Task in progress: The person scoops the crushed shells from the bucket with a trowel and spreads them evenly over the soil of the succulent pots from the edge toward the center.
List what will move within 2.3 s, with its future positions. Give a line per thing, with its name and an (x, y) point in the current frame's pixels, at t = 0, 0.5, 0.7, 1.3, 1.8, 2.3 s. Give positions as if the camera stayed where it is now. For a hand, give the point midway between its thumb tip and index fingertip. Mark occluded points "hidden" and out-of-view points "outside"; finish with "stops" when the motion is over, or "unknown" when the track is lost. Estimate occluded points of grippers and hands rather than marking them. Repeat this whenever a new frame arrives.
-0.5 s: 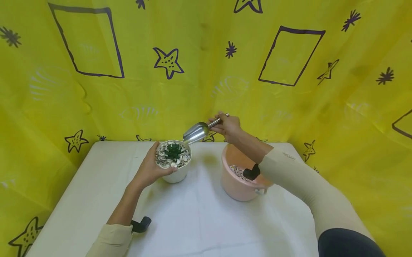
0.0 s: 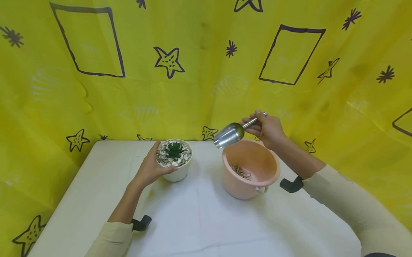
metal scoop trowel: (235, 133) (249, 151) (248, 162) (245, 170) stops
right hand: (256, 113) (266, 131) (258, 141) (250, 152) (247, 156) (248, 158)

